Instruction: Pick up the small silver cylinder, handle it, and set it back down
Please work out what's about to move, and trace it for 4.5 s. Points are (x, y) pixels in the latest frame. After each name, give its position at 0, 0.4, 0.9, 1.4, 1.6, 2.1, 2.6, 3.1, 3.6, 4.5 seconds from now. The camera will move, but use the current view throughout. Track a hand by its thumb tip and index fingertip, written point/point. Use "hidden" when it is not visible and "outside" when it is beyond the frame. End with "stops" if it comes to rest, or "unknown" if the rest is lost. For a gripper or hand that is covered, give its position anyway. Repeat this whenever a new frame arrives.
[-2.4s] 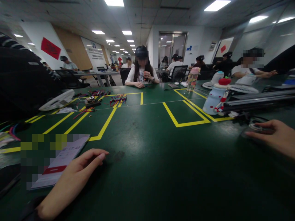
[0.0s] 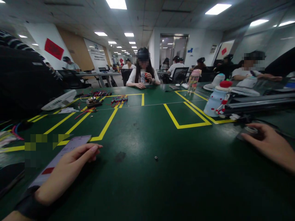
small silver cylinder: (247, 133) (245, 134) (245, 134) (245, 134) (245, 134) (245, 134) (247, 133) (212, 133) (162, 153) (164, 151)
tiny dark metal ring: (156, 158) (156, 158) hidden hidden hidden hidden hidden hidden (162, 148) hidden
left hand: (97, 149)/(101, 149) (103, 152)/(105, 151) (109, 159)/(112, 156) (109, 157)/(112, 157) (109, 158)/(113, 157) (107, 159)/(111, 157) (108, 159)/(111, 157) (108, 159)/(110, 157) (125, 153)/(129, 150) (157, 156)/(158, 154)
right hand: (242, 133)/(248, 125) (174, 157)/(169, 146) (238, 122)/(239, 120) (252, 126)/(255, 127) (249, 126)/(255, 128) (255, 129)/(253, 125) (249, 131)/(253, 128) (214, 139)/(218, 128) (166, 163)/(162, 146) (165, 160)/(161, 146)

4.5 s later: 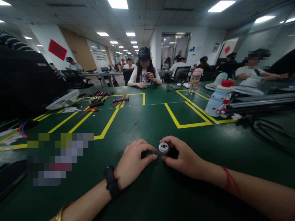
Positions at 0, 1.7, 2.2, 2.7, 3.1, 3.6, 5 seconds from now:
small silver cylinder: (164, 150) (251, 133) (251, 133) (251, 133) (235, 124) (162, 152) (204, 129)
left hand: (157, 155)/(158, 153) (110, 151)/(110, 148) (110, 152)/(109, 148) (110, 151)/(109, 148) (111, 151)/(111, 148) (116, 152)/(117, 148) (117, 148)/(119, 148)

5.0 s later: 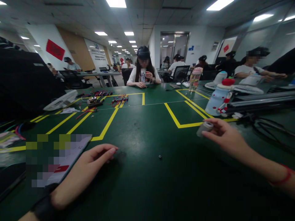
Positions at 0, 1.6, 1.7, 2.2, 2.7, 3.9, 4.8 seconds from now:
small silver cylinder: (205, 129) (249, 130) (249, 130) (249, 130) (249, 130) (180, 144) (166, 151)
left hand: (117, 149)/(119, 149) (110, 151)/(110, 152) (110, 152)/(110, 151) (111, 152)/(111, 152) (111, 151)/(111, 152) (108, 153)/(110, 151) (158, 144)/(159, 144)
right hand: (204, 132)/(205, 122) (258, 126)/(258, 125) (255, 126)/(253, 124) (254, 125)/(256, 124) (253, 126)/(254, 122) (182, 151)/(181, 136) (167, 159)/(163, 144)

